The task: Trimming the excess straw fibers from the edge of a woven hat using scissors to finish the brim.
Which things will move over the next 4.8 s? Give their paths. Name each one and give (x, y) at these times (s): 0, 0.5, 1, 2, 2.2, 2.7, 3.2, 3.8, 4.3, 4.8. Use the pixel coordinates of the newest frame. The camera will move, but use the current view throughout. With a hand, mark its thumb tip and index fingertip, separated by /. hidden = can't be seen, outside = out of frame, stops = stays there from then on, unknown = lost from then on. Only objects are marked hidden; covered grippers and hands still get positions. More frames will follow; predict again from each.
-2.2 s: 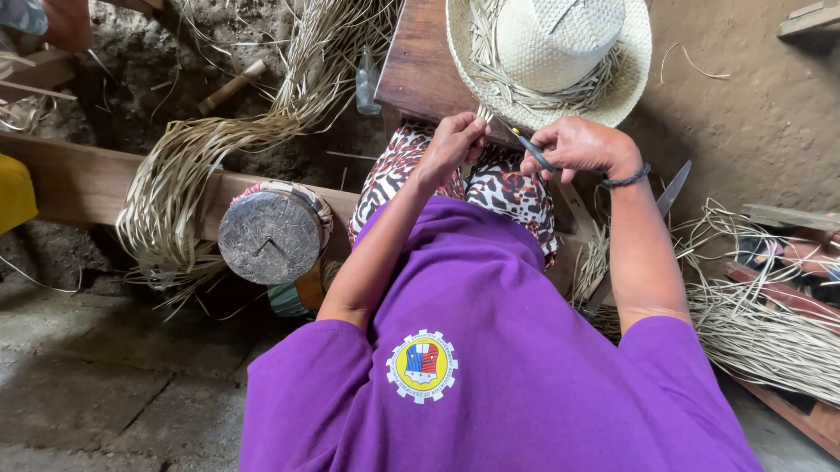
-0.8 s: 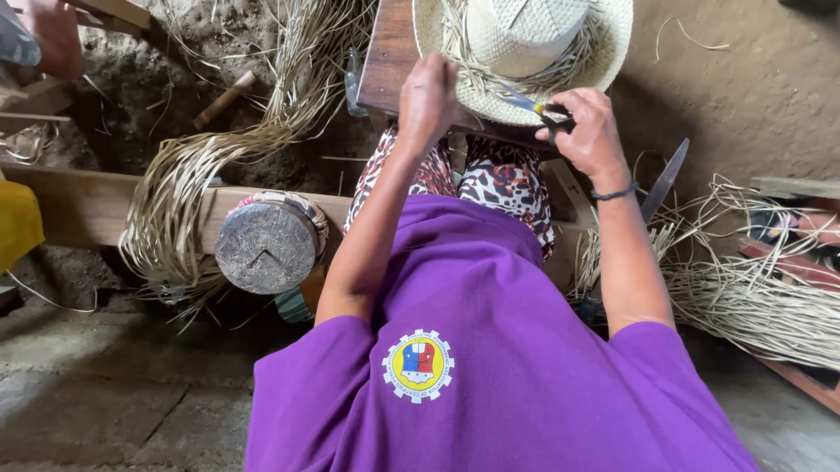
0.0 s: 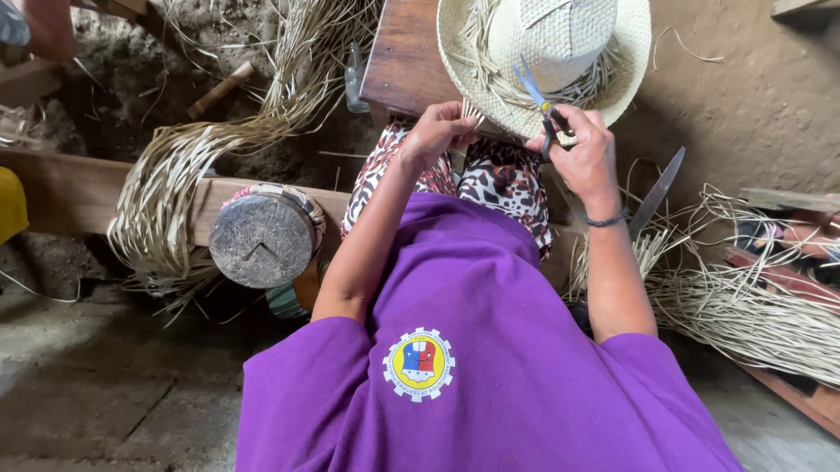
black and yellow scissors: (546, 109) (522, 154) (514, 138) (514, 137) (512, 137) (503, 132) (522, 126) (558, 113) (558, 106) (559, 102)
left hand: (479, 120)/(475, 122) (472, 114)/(470, 127) (481, 118)/(479, 128) (478, 122)/(476, 131) (478, 122)/(476, 133) (476, 126)/(476, 136) (468, 115)/(464, 131) (442, 66)/(453, 83) (460, 70)/(483, 97) (460, 69)/(483, 90)
right hand: (526, 143)/(550, 118) (528, 195)/(531, 186) (515, 178)/(523, 172) (516, 175)/(520, 168) (514, 172)/(518, 166) (505, 169)/(515, 163) (520, 167)/(526, 153) (533, 132)/(553, 125) (525, 130)/(547, 122) (525, 127)/(548, 120)

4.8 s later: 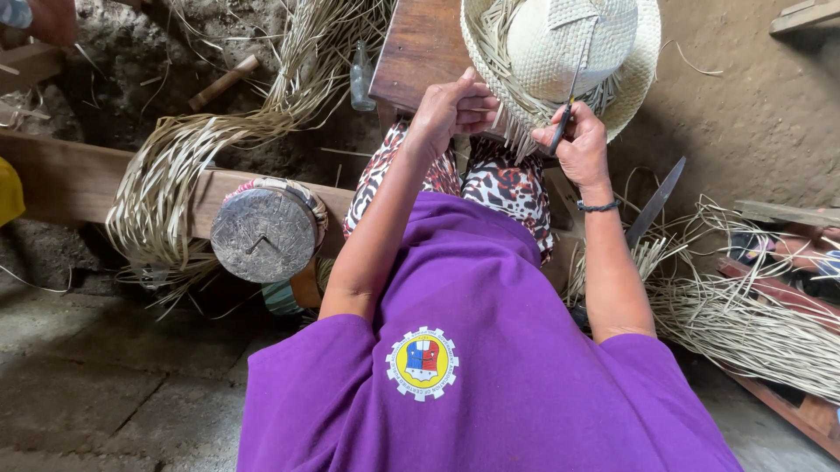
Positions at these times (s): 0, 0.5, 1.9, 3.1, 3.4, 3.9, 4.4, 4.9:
black and yellow scissors: (568, 108) (559, 107) (520, 143) (522, 146) (561, 125) (563, 115) (552, 114) (550, 115)
left hand: (473, 70)/(494, 92) (508, 118)/(500, 130) (488, 121)/(490, 131) (478, 123)/(475, 137) (498, 80)/(503, 66) (500, 121)/(487, 101) (501, 133)/(489, 139) (508, 137)/(506, 141)
right hand: (533, 131)/(556, 125) (529, 125)/(552, 116) (520, 179)/(526, 173) (524, 181)/(527, 170) (546, 164)/(555, 145) (539, 142)/(557, 128) (532, 142)/(547, 124) (529, 142)/(545, 123)

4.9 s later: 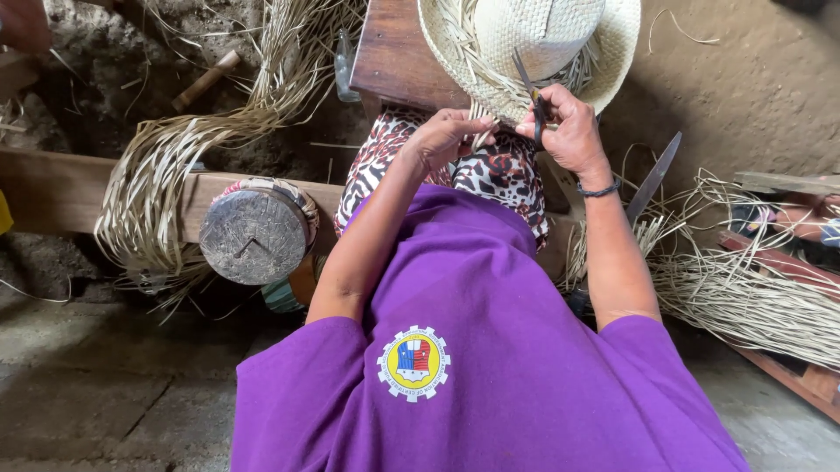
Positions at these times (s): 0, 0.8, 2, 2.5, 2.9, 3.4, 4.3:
black and yellow scissors: (535, 98) (532, 152) (513, 132) (510, 131) (512, 130) (511, 127) (530, 164)
left hand: (494, 123)/(492, 128) (480, 122)/(477, 131) (478, 109)/(481, 120) (479, 110)/(481, 121) (481, 114)/(484, 128) (471, 111)/(476, 124) (477, 74)/(475, 92)
right hand: (516, 128)/(531, 108) (540, 191)/(539, 181) (519, 173)/(520, 159) (511, 170)/(514, 157) (516, 170)/(517, 158) (510, 165)/(512, 153) (527, 192)/(522, 159)

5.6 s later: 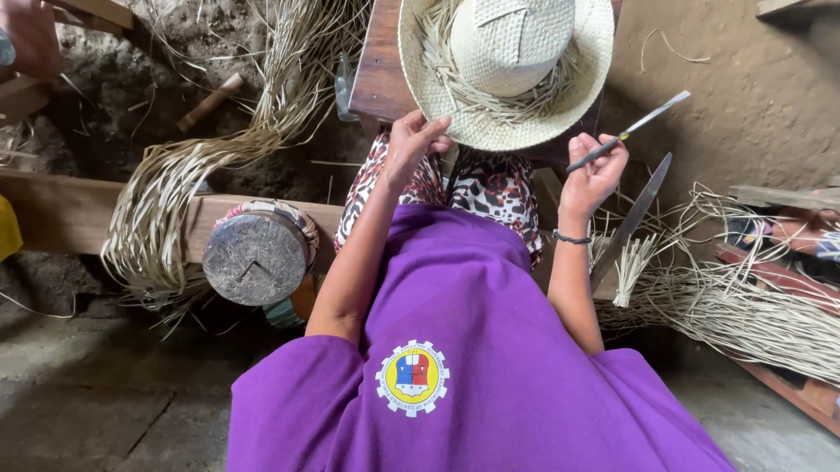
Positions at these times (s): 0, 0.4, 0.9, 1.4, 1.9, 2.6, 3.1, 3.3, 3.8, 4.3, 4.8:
woven straw hat: (507, 47) (508, 46) (508, 55) (509, 49) (495, 50) (489, 45) (489, 45) (489, 45) (516, 59) (525, 97) (502, 123)
black and yellow scissors: (622, 136) (614, 144) (607, 144) (613, 132) (596, 113) (461, 134) (346, 78) (353, 79) (365, 79) (390, 93) (391, 125)
left hand: (448, 120)/(442, 117) (446, 115)/(443, 115) (449, 109)/(430, 120) (448, 107)/(430, 120) (436, 117)/(423, 134) (467, 139)/(470, 131) (370, 93)/(370, 99) (369, 91)/(377, 104) (376, 88)/(377, 110) (423, 103)/(407, 111) (398, 138)/(390, 154)
right hand: (574, 136)/(602, 136) (568, 144)/(592, 144) (564, 144)/(577, 148) (571, 133)/(586, 139) (561, 127)/(580, 118) (457, 193)/(458, 160) (592, 131)/(609, 120) (567, 114)/(592, 102) (572, 136)/(588, 107) (589, 155)/(606, 128) (595, 160)/(587, 171)

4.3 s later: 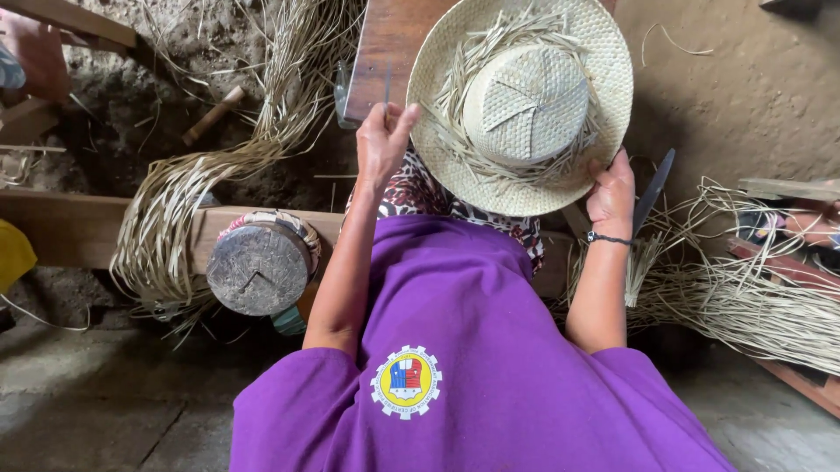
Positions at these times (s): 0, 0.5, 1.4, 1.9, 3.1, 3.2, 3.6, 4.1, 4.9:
woven straw hat: (520, 102) (499, 128) (495, 134) (497, 133) (490, 133) (494, 135) (516, 141) (642, 251) (614, 290)
black and yellow scissors: (386, 102) (388, 134) (391, 142) (391, 143) (384, 142) (382, 134) (411, 126) (547, 160) (381, 125)
left hand: (419, 111)/(404, 119) (396, 146)/(389, 162) (396, 149)/(384, 173) (396, 151)/(381, 174) (393, 144)/(379, 172) (391, 143)/(376, 170) (420, 131)/(400, 158) (558, 177)/(538, 191) (369, 103)/(386, 110)
right hand: (589, 157)/(605, 129) (596, 161)/(588, 172) (428, 101)/(420, 103) (458, 84)/(461, 92) (465, 47)/(469, 36) unknown

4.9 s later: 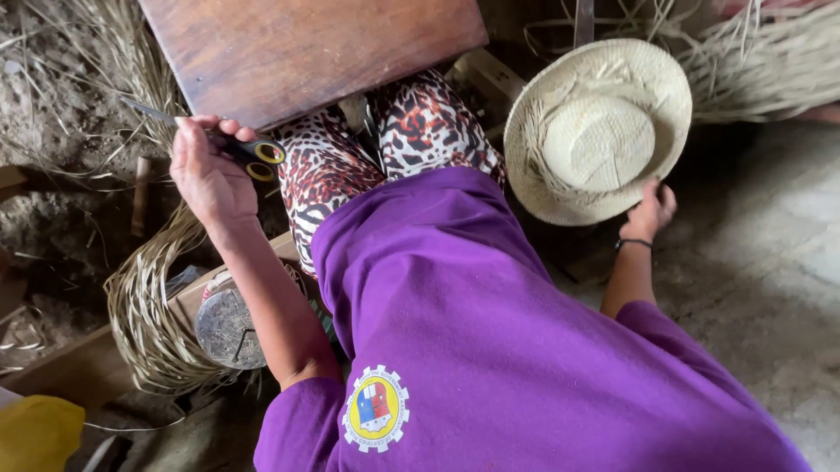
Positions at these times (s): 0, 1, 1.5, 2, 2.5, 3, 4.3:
black and yellow scissors: (214, 136) outside outside outside outside outside outside
wooden chair: (308, 46) (308, 46) (308, 46) (308, 46) (308, 46) (308, 46) outside
left hand: (181, 123)/(208, 118) (227, 89)/(159, 101) (184, 56)/(187, 88) (155, 57)/(162, 78) (379, 0)/outside (220, 14)/(139, 9) (169, 32)/(144, 20)
right hand: (657, 176)/(669, 183) (400, 8)/(412, 24) outside outside outside outside outside

